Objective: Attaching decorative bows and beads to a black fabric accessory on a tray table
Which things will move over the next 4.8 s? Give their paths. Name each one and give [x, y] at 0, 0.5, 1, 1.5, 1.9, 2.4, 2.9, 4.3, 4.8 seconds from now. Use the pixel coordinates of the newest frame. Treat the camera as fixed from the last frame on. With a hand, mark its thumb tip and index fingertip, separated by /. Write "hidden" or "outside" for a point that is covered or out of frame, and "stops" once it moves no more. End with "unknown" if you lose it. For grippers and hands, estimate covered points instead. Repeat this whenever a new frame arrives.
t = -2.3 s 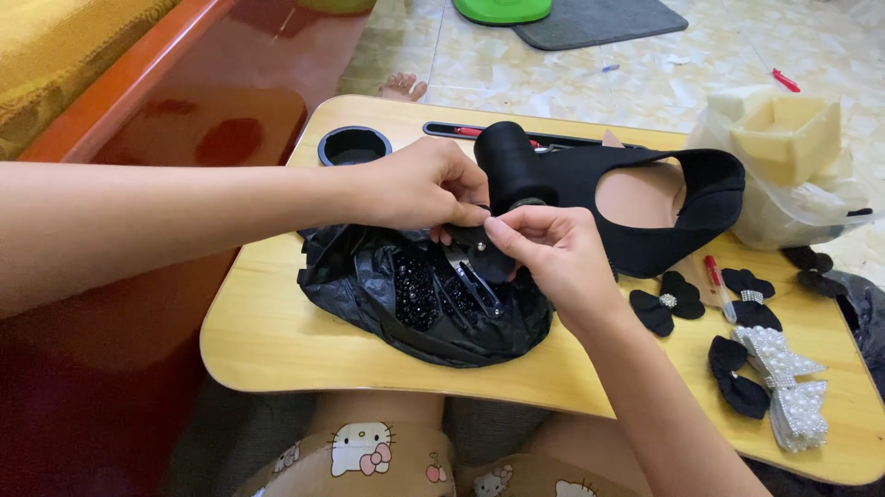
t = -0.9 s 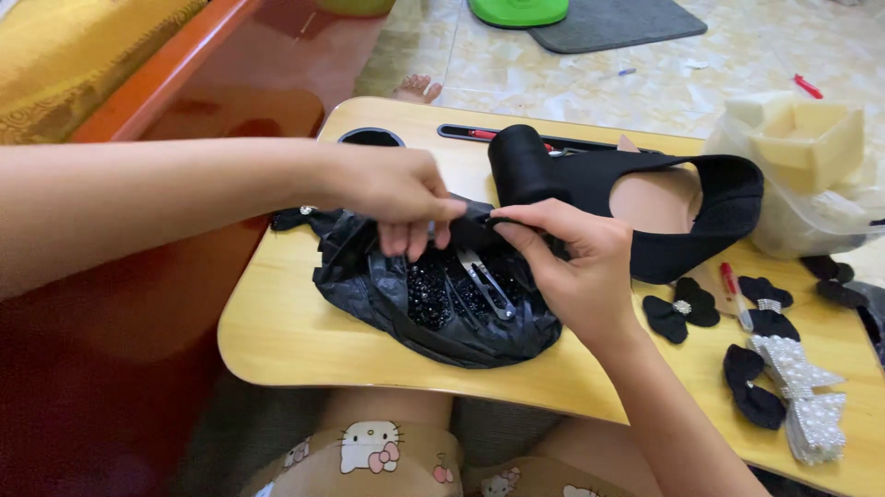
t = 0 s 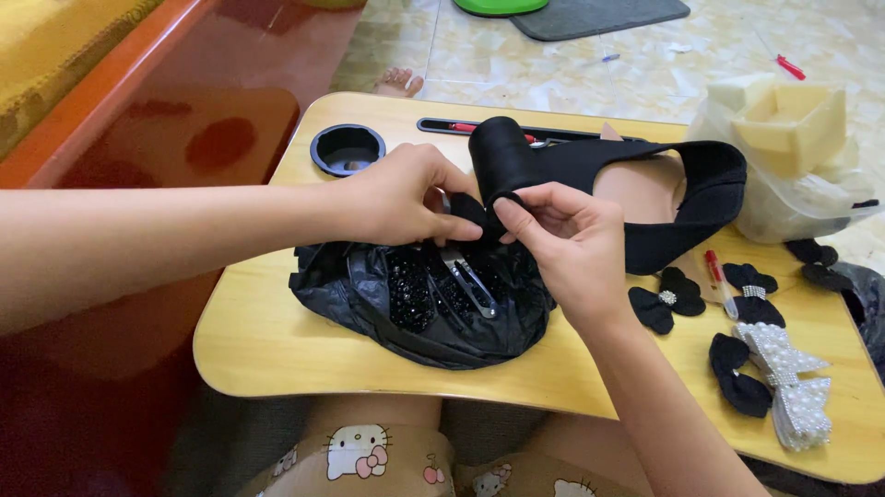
black fabric bow with small bead: [481, 220] [488, 221] [480, 235] [471, 248] [466, 246] [465, 250] [451, 248] [458, 196] [466, 202]
left hand: [462, 236]/[480, 218] [461, 238]/[469, 214] [455, 255]/[460, 241] [440, 267]/[448, 252] [457, 278]/[466, 256] [464, 266]/[463, 258] [452, 261]/[454, 253] [450, 172]/[446, 183] [458, 174]/[456, 184]
right hand: [500, 206]/[503, 202] [513, 193]/[507, 199] [485, 210]/[489, 211] [506, 198]/[506, 196] [482, 236]/[482, 232] [471, 230]/[472, 225] [458, 241]/[472, 218] [550, 168]/[540, 179] [497, 208]/[493, 229]

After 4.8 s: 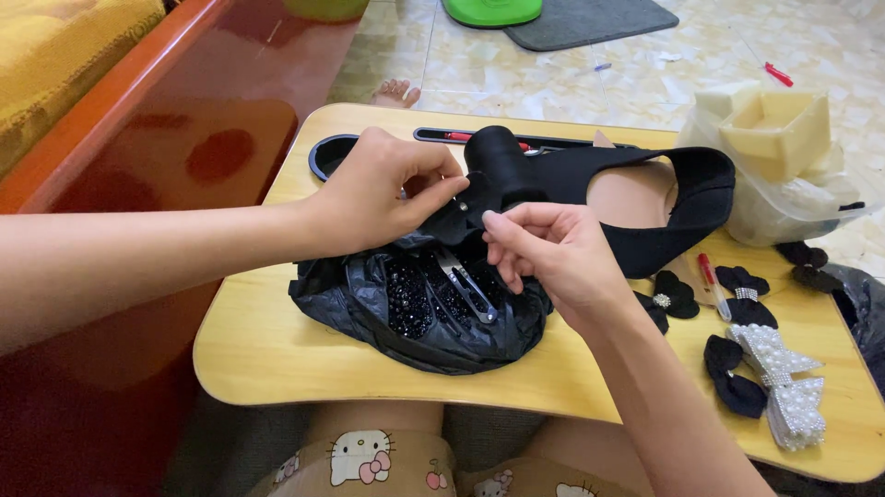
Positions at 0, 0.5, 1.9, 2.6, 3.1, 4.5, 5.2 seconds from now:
black fabric bow with small bead: [460, 208] [461, 208] [444, 233] [449, 228] [477, 224] [480, 232] [467, 238]
left hand: [452, 180]/[451, 191] [450, 179]/[448, 191] [458, 227]/[462, 238] [459, 222]/[462, 221] [464, 210]/[461, 224] [463, 227]/[471, 233] [450, 231]/[458, 231]
right hand: [491, 214]/[488, 234] [520, 190]/[510, 220] [480, 230]/[484, 236] [469, 234]/[496, 249] [535, 187]/[514, 201] [491, 221]/[494, 234] [485, 227]/[486, 222]

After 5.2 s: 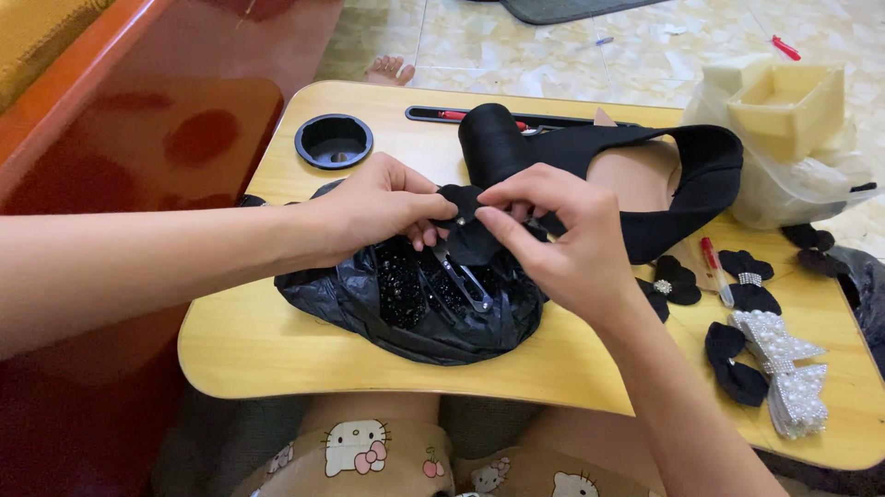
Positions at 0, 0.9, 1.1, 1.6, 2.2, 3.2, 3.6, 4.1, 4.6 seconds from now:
black fabric bow with small bead: [465, 224] [465, 223] [465, 223] [465, 224] [465, 224] [473, 233] [491, 215] [473, 221] [474, 228]
right hand: [483, 213]/[484, 207] [518, 210]/[520, 222] [495, 228]/[483, 228] [496, 225]/[485, 225] [494, 223]/[487, 223] [487, 201]/[483, 208] [520, 183]/[514, 196] [533, 168]/[528, 190] [493, 200]/[495, 195]

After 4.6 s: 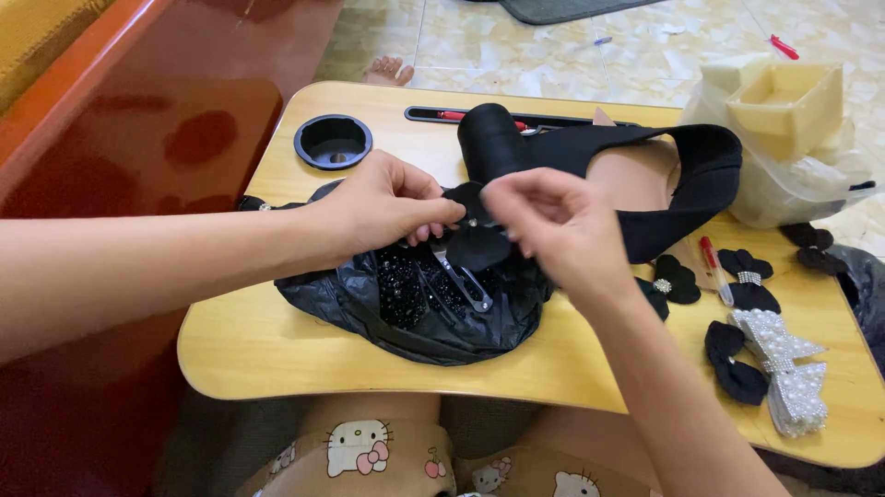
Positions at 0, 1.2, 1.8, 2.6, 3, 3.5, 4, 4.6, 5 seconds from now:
black fabric bow with small bead: [474, 225] [818, 293] [798, 288] [768, 280] stops
black fabric bow with white pearl: hidden hidden hidden [402, 209] [402, 209] [402, 209] [439, 214] [440, 226] [441, 196]
black plastic bag of beads: [411, 291] [411, 291] [411, 291] [440, 268] [446, 264] [454, 256] [448, 264] [434, 269] [441, 266]
left hand: [454, 222]/[450, 225] [820, 296]/[815, 252] [550, 187]/[554, 177] [367, 224]/[390, 193] [385, 232]/[400, 226] [429, 226]/[411, 238] [414, 209]/[424, 205] [414, 216]/[408, 208] [412, 175]/[422, 201]
right hand: [493, 198]/[495, 193] outside [668, 288]/[670, 243] [426, 236]/[421, 210] [417, 209]/[417, 189] [452, 174]/[446, 172] [466, 196]/[453, 183] [464, 211]/[454, 205] [473, 194]/[470, 185]

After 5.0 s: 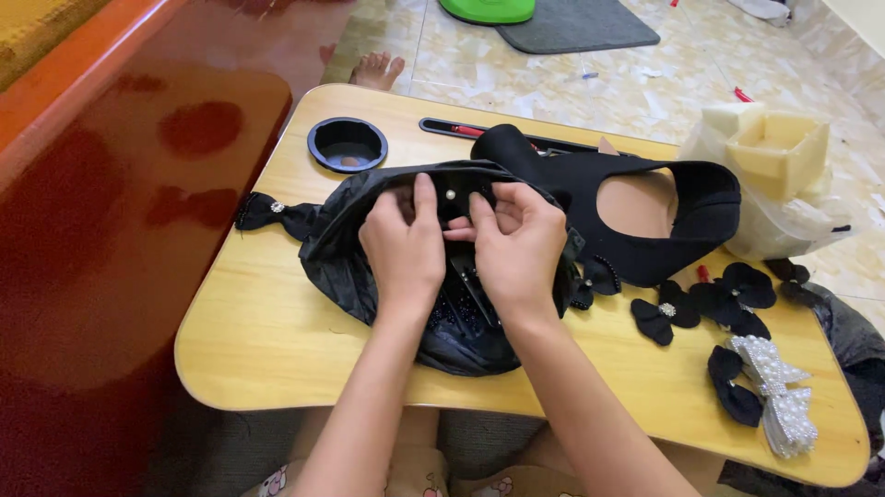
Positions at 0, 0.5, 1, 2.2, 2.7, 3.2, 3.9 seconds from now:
black fabric bow with white pearl: [451, 197] [441, 202] [447, 219] [429, 231] [429, 245] [434, 245] [441, 243]
metal thread snips: [472, 290] [472, 290] [472, 290] [477, 276] [481, 243] [484, 251] [484, 258]
left hand: [424, 175]/[427, 203] [435, 188]/[431, 202] [401, 187]/[400, 206] [418, 220]/[436, 231] [428, 235]/[442, 252] stops
right hand: [479, 198]/[476, 190] [447, 210]/[445, 204] [476, 195]/[477, 188] [479, 284]/[495, 284] [498, 250]/[488, 244] [475, 255]/[485, 255] [466, 232]/[464, 260]

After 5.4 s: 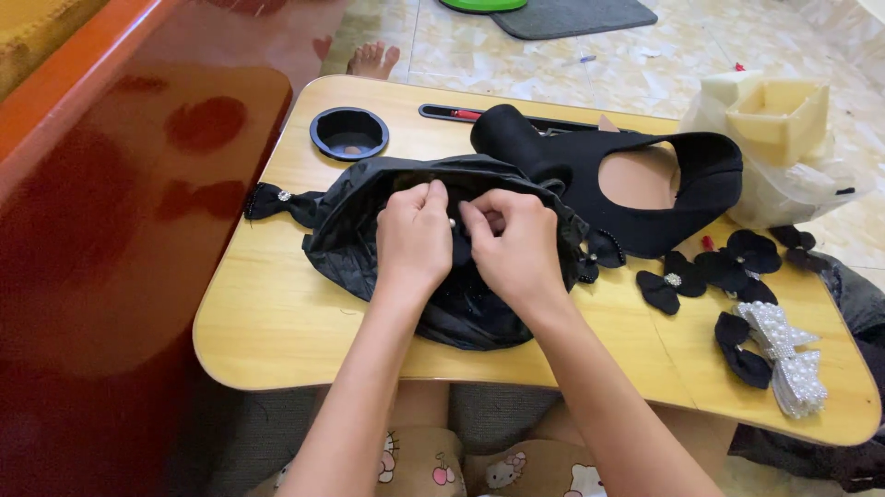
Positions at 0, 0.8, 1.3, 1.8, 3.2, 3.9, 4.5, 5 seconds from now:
black fabric bow with white pearl: [454, 224] [489, 199] [483, 208] [501, 208] [431, 193] [428, 243] [432, 243] [430, 234]
metal thread snips: hidden [506, 265] hidden hidden [470, 229] [479, 202] [474, 227] [474, 227]
left hand: [431, 181]/[450, 226] [467, 208]/[467, 193] [456, 202]/[462, 198] [449, 193]/[461, 192] [400, 191]/[403, 188] [423, 216]/[431, 208] [426, 219]/[437, 211] [429, 212]/[437, 201]
right hand: [467, 208]/[463, 219] [529, 186]/[512, 201] [471, 202]/[481, 221] [494, 209]/[497, 223] [473, 233]/[478, 215] [483, 221]/[486, 215] [458, 226]/[464, 232] [455, 221]/[464, 240]

